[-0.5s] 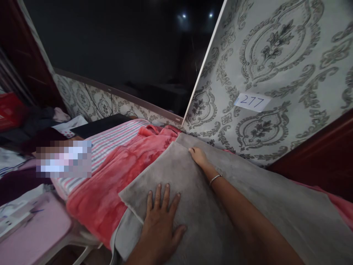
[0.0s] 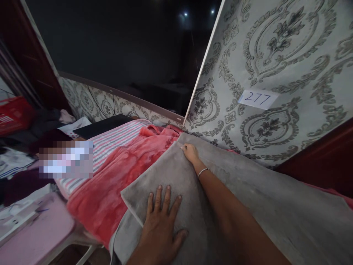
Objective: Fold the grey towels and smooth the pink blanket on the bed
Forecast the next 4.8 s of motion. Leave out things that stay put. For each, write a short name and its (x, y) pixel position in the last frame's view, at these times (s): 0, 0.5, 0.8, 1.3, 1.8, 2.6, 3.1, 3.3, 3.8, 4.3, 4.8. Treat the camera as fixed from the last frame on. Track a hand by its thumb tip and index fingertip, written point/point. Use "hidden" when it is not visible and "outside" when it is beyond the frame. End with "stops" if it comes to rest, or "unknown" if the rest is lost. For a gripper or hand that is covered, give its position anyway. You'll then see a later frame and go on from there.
grey towel with a woven stripe: (223, 219) (233, 225) (233, 225) (233, 225) (233, 225) (233, 225) (233, 225) (233, 225) (233, 225) (241, 224) (252, 229)
left hand: (184, 233)/(182, 197) (183, 230)/(180, 197) (182, 230)/(178, 196) (179, 219)/(175, 192) (182, 214)/(176, 188) outside outside outside outside outside outside
right hand: (181, 147)/(182, 149) (174, 148)/(174, 142) (173, 148)/(175, 141) (174, 160)/(175, 152) (255, 214)/(250, 197) outside outside outside outside/(341, 236) outside outside

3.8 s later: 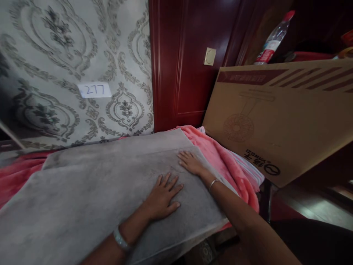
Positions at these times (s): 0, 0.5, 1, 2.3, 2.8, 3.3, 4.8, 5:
grey towel with a woven stripe: (116, 204) (120, 202) (117, 201) (124, 224) (124, 224) (115, 246) (121, 249) (134, 246)
left hand: (178, 205)/(184, 187) (179, 207)/(184, 187) (179, 206)/(184, 187) (121, 235)/(126, 209) outside outside outside (11, 223)/(17, 216)
right hand: (179, 162)/(176, 155) (194, 147)/(195, 148) (196, 148)/(195, 146) (211, 180)/(211, 171) (209, 183)/(209, 173) (183, 221)/(178, 200) (178, 218)/(174, 200) (178, 217)/(174, 200)

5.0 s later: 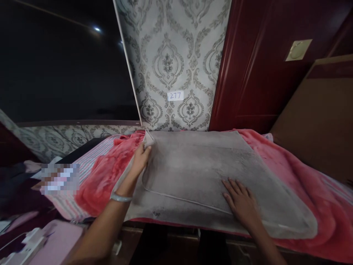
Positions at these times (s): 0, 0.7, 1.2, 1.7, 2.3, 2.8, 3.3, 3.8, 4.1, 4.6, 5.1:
grey towel with a woven stripe: (201, 175) (196, 172) (187, 171) (193, 171) stops
left hand: (151, 148)/(150, 147) (185, 188)/(193, 182) (183, 178)/(188, 172) (202, 192)/(210, 186) (206, 196)/(212, 191) (209, 200)/(212, 199) (211, 204)/(213, 200) (182, 172)/(185, 165) (181, 174)/(182, 164) (183, 176)/(184, 165) (180, 162)/(183, 159)
right hand: (225, 193)/(222, 181) (217, 179)/(214, 171) (190, 151)/(192, 145) (204, 155)/(202, 147) (203, 158)/(203, 150) (206, 161)/(204, 153) (206, 164)/(206, 154) (208, 161)/(206, 152) (208, 163)/(206, 155) (193, 151)/(195, 143) (190, 152)/(193, 147)

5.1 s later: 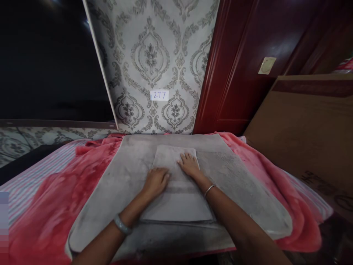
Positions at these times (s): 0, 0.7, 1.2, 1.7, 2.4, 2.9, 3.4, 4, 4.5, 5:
grey towel with a woven stripe: (183, 182) (183, 182) (183, 182) (183, 182) (183, 182) (183, 182) (183, 182) (183, 182) (183, 182) (193, 179)
left hand: (168, 175)/(170, 170) (175, 168)/(171, 158) (163, 161)/(160, 150) (169, 166)/(166, 158) (171, 166)/(167, 159) (179, 194)/(179, 178) (177, 210)/(179, 191) (176, 204)/(178, 188) stops

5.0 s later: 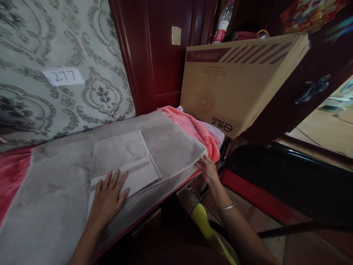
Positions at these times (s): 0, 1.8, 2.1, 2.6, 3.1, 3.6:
left hand: (126, 189)/(126, 174) (111, 156)/(107, 154) (119, 147)/(114, 140) (116, 149)/(117, 143) (116, 151)/(114, 145) (113, 168)/(111, 156)
right hand: (200, 157)/(200, 154) (132, 189)/(116, 187) (133, 194)/(118, 191) (126, 195)/(114, 192) (132, 195)/(117, 192) (131, 197)/(115, 194)

